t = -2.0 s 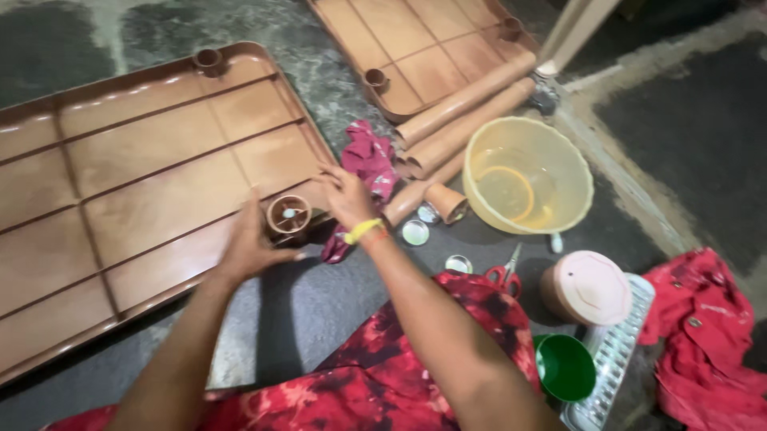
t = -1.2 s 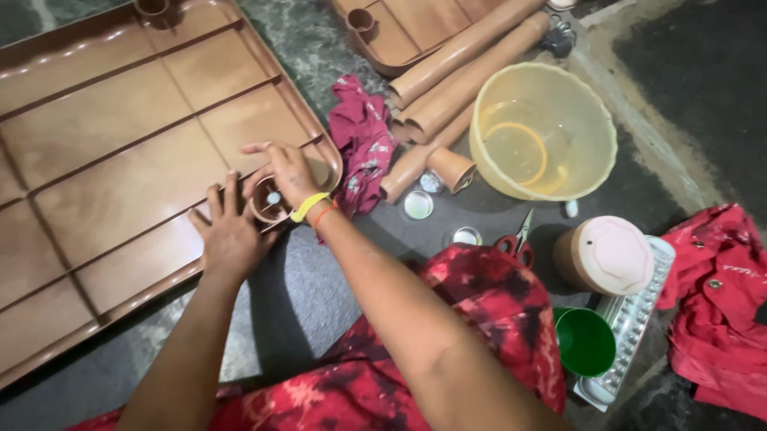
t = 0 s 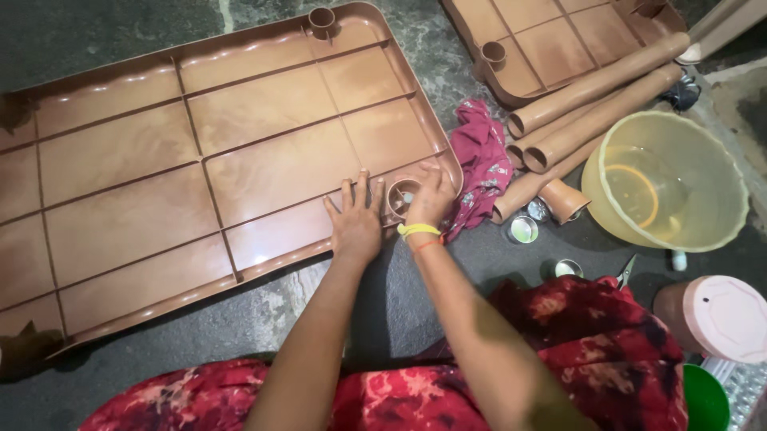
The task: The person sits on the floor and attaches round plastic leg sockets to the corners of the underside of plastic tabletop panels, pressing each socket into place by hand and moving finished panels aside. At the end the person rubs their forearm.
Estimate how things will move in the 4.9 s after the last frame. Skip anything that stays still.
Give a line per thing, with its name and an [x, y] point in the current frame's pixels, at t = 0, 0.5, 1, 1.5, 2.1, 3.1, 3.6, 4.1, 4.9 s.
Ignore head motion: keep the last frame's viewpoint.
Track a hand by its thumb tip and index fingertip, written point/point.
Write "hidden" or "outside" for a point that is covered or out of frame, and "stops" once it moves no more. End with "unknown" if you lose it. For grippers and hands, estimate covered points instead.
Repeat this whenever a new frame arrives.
short brown round plastic leg socket: [406, 199] [411, 200] [409, 207] [403, 208] [406, 205] [412, 204] [410, 203] [408, 201] [420, 211]
left hand: [396, 232]/[380, 178] [400, 229]/[380, 183] [399, 232]/[380, 179] [399, 234]/[379, 183] [401, 232]/[380, 180] [434, 202]/[407, 184] [434, 204]/[396, 187] [429, 214]/[408, 188] [400, 233]/[376, 197]
right hand: [435, 175]/[421, 170] [376, 178]/[376, 195] [388, 161]/[386, 178] [397, 230]/[388, 192] [396, 221]/[398, 186] [445, 208]/[440, 177] [441, 203]/[441, 176] [429, 224]/[439, 177] [405, 235]/[417, 185]

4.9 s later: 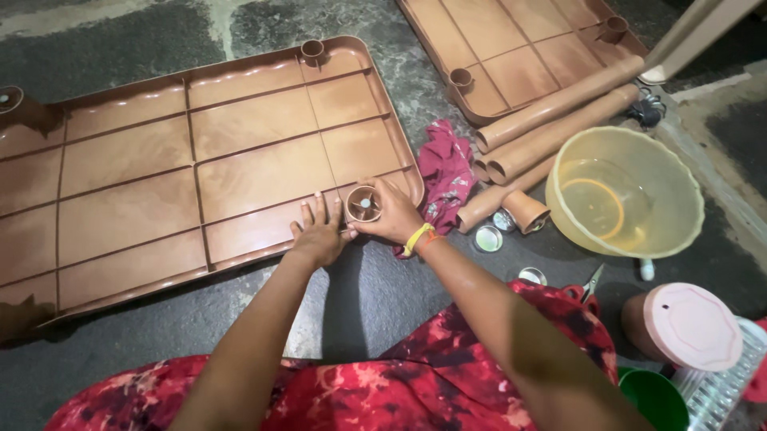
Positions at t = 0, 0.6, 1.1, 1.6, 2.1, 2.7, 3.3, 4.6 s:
left hand: [357, 230]/[338, 198] [353, 227]/[333, 195] [358, 228]/[337, 197] [357, 227]/[335, 195] [358, 226]/[337, 196] [357, 226]/[337, 194] [361, 227]/[338, 196] [380, 221]/[337, 187]
right hand: [350, 226]/[363, 182] [344, 208]/[369, 187] [350, 225]/[363, 192] [346, 208]/[364, 189] [349, 224]/[353, 183] [342, 204]/[360, 188] [354, 226]/[355, 211] [383, 216]/[381, 179]

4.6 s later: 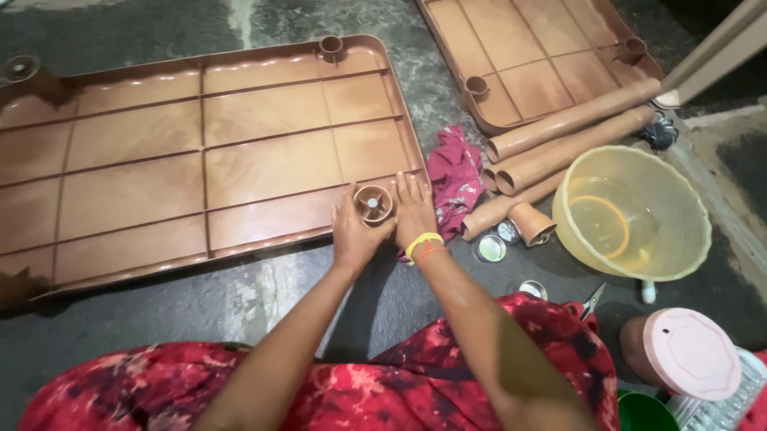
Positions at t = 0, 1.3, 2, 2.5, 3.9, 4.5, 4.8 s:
left hand: [390, 222]/[350, 185] [394, 200]/[375, 182] [394, 198]/[377, 179] [395, 202]/[371, 179] [497, 286]/[479, 222] [478, 329]/[460, 223] [464, 310]/[443, 206]
right hand: [393, 217]/[394, 180] [394, 205]/[393, 177] [390, 206]/[395, 178] [390, 209]/[395, 179] [397, 233]/[409, 193] [399, 226]/[405, 185] [426, 220]/[414, 189]

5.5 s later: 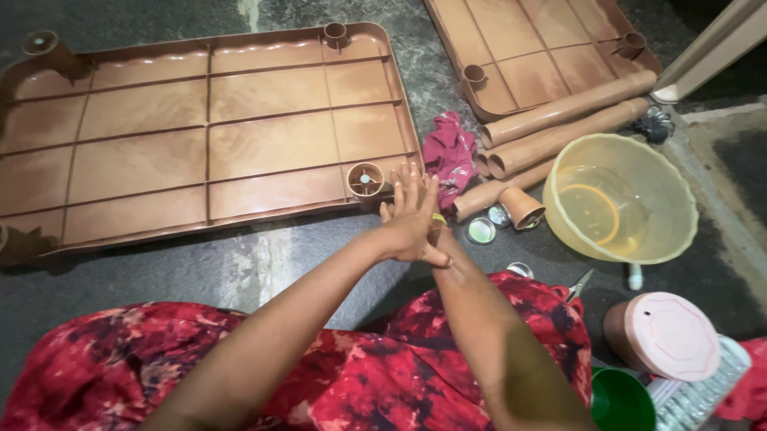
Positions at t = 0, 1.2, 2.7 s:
right hand: [382, 218]/[395, 173] [388, 208]/[397, 170] [438, 190]/[413, 173]

